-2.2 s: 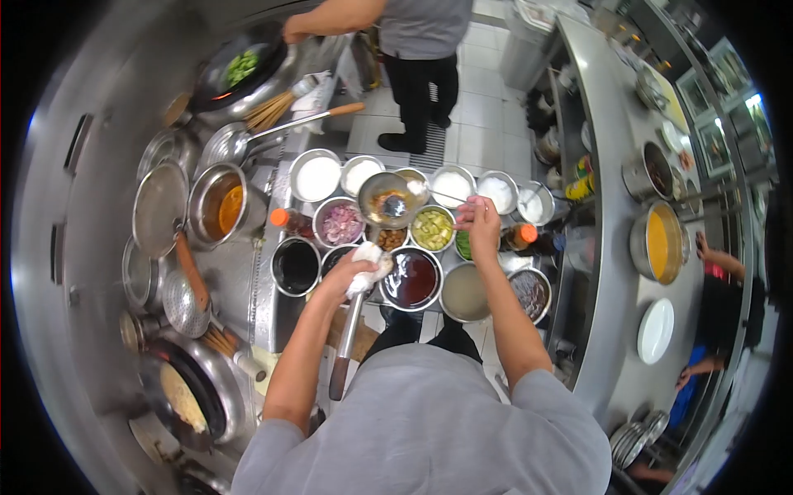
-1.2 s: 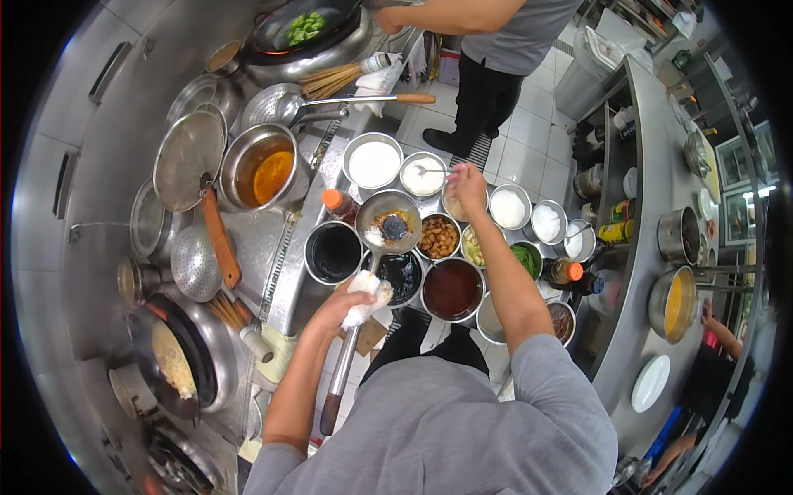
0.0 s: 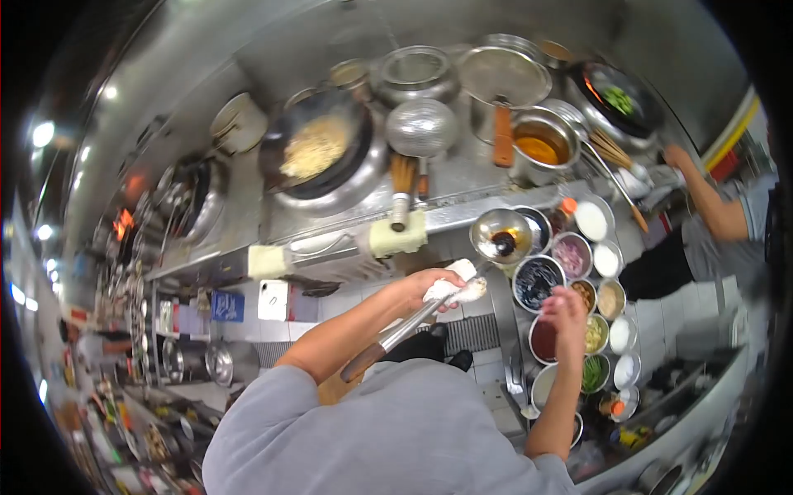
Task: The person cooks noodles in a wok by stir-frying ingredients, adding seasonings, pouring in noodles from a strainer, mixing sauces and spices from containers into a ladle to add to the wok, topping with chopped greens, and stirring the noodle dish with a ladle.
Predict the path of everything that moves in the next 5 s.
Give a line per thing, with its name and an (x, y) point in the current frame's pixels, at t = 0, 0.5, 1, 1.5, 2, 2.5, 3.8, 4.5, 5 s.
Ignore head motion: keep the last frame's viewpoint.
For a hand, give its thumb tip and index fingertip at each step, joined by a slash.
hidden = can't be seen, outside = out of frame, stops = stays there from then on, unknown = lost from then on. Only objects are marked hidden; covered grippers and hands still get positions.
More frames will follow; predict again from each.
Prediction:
long steel ladle with wooden grip: (456, 288) (317, 156) (286, 135) (282, 167) (306, 151) (282, 147) (291, 143) (246, 176) (272, 179)
small folded white cloth: (456, 283) (286, 243) (249, 336) (227, 310) (227, 316) (212, 284) (222, 280) stops
left hand: (460, 280)/(466, 283) (274, 231)/(291, 228) (241, 326)/(252, 324) (219, 304)/(229, 300) (219, 310)/(228, 306) (206, 278)/(216, 274) (218, 275)/(225, 271) stops
right hand: (559, 296)/(556, 286) (334, 206)/(346, 186) (296, 163)/(307, 145) (312, 197)/(309, 170) (324, 194)/(325, 167) (288, 175)/(296, 154) (292, 180)/(309, 165) (261, 213)/(259, 184) (287, 220)/(294, 194)

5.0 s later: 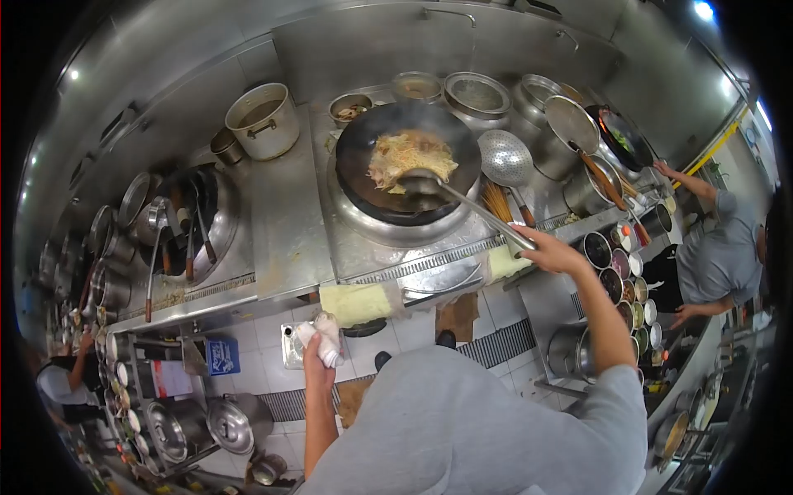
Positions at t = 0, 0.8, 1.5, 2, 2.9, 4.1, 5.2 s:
long steel ladle with wooden grip: (468, 204) (429, 179) (481, 215) (484, 178) (508, 124) (524, 187) (521, 202)
small folded white cloth: (323, 339) (336, 342) (334, 334) (373, 240) (365, 309) (367, 334) (347, 302)
grey-beige towel: (436, 295) (436, 295) (436, 295) (436, 295) (436, 295) (436, 295) (446, 321)
left hand: (316, 332)/(323, 324) (327, 339)/(329, 331) (315, 326)/(328, 318) (355, 218)/(380, 223) (373, 277)/(382, 274) (373, 309)/(380, 309) (468, 353)/(465, 345)
right hand: (526, 257)/(515, 227) (446, 202)/(447, 206) (517, 254)/(505, 216) (540, 217)/(526, 191) (507, 148)/(517, 138) (523, 227)/(532, 209) (473, 333)/(460, 335)

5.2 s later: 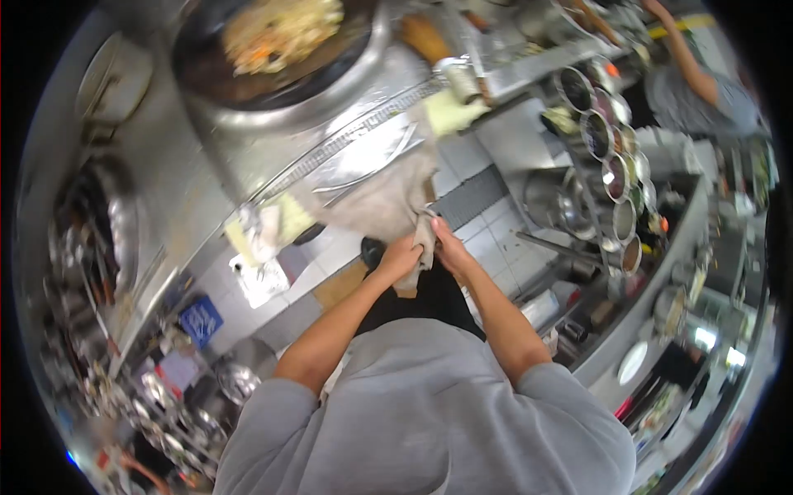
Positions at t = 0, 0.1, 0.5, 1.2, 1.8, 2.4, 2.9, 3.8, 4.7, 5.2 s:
grey-beige towel: (390, 208) (393, 212) (387, 207) (372, 180) stops
handful of chopped greens: hidden hidden hidden hidden (647, 205) (623, 193) (622, 195) outside (275, 21) (275, 21)
left hand: (428, 247)/(422, 234) (436, 237)/(433, 233) (413, 257)/(407, 241) (435, 283)/(435, 276) (449, 250)/(444, 239) (461, 322)/(455, 312) (456, 317)/(450, 310) (365, 368)/(360, 365) (313, 340)/(309, 336) (223, 308)/(202, 311)
right hand: (427, 221)/(412, 225) (438, 215)/(415, 221) (433, 234)/(409, 240) (530, 319)/(531, 311) (647, 210)/(648, 205) (628, 199)/(632, 194) (634, 198)/(636, 198) outside outside (487, 45)/(491, 30)

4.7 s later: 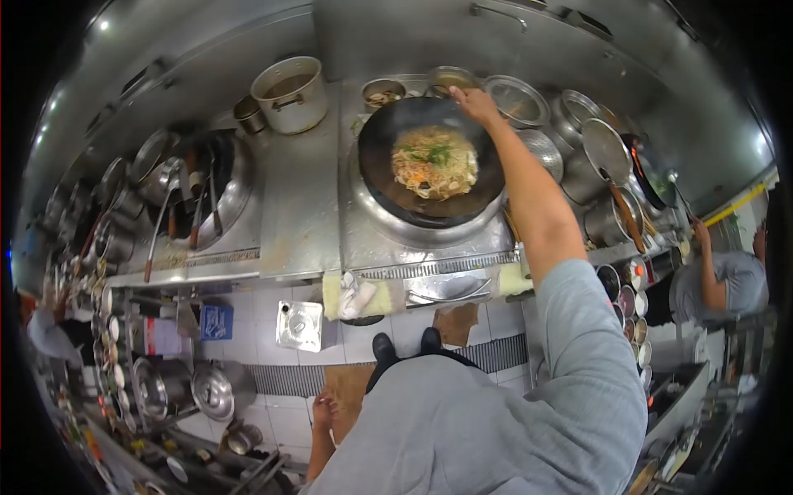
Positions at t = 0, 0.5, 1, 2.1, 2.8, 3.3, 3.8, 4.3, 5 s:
long steel ladle with wooden grip: (544, 220) (544, 219) (558, 160) (585, 167) (547, 146) (544, 193) (544, 229) stops
large white wiping rag: hidden hidden hidden hidden hidden hidden outside outside (524, 438)
left hand: (328, 395)/(326, 390) (293, 325)/(274, 316) (424, 253)/(411, 230) (546, 157)/(533, 152) (545, 200)/(537, 192) (533, 224)/(533, 222) (552, 314)/(548, 309) (384, 365)/(391, 357) (533, 437)/(555, 422)
right hand: (457, 98)/(458, 92) (556, 239)/(563, 228) (563, 182)/(560, 180) (604, 183)/(596, 179) (555, 140)/(552, 145) (551, 230)/(557, 219) (580, 302)/(573, 294) (486, 485)/(493, 491) (527, 448)/(526, 449)

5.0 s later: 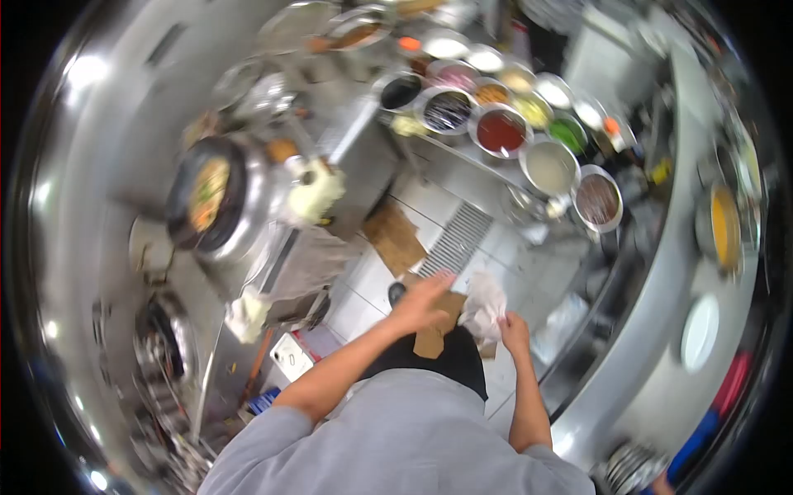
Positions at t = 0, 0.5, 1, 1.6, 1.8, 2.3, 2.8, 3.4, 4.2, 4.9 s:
long steel ladle with wooden grip: (301, 134) (301, 134) (301, 134) (267, 127) (263, 117) (217, 125) (212, 146) (241, 106) (243, 128) (273, 118)
large white wiping rag: (483, 307) (347, 265) (356, 203) (295, 132) (247, 163) (227, 169) (234, 170) (243, 173) (278, 186) (330, 133)
left hand: (443, 312)/(452, 275) (323, 272)/(315, 243) (327, 178)/(339, 179) (268, 148)/(269, 153) (261, 181)/(254, 180) (189, 173)/(200, 168) (174, 156)/(190, 141) (227, 206)/(232, 204) (250, 134)/(253, 139) (272, 110)/(274, 115)
right hand: (499, 315)/(504, 316) (397, 232)/(354, 237) (344, 190)/(358, 161) (296, 113)/(292, 108) (235, 149)/(241, 144) (213, 168)/(213, 157) (219, 169)/(221, 160) (223, 159)/(228, 154) (262, 178)/(270, 169) (318, 128)/(325, 126)

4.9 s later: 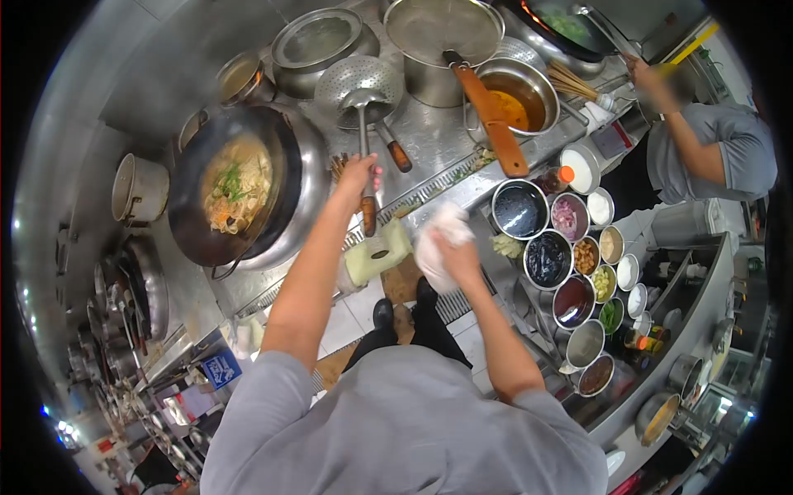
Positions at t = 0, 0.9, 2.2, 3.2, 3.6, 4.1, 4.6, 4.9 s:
long steel ladle with wooden grip: (364, 151) (391, 174) stops
large white wiping rag: (442, 245) (439, 324) (296, 324) (428, 334) (362, 307) (381, 255) (439, 212) (479, 165)
bamboo wok brush: (339, 171) (339, 171) (339, 171) (339, 171) (346, 195) (333, 205) (342, 223) (345, 220)
left hand: (373, 151)/(371, 156) (383, 268)/(373, 249) (291, 432)/(290, 426) (337, 337)/(327, 317) (371, 240)/(361, 218) (340, 253)/(342, 231) (364, 283)/(357, 256) (364, 282)/(356, 258)
right hand: (433, 234)/(437, 226) (440, 310)/(430, 293) (285, 328)/(294, 309) (435, 331)/(439, 312) (353, 314)/(354, 295) (384, 264)/(382, 244) (443, 203)/(435, 188) (490, 143)/(491, 137)

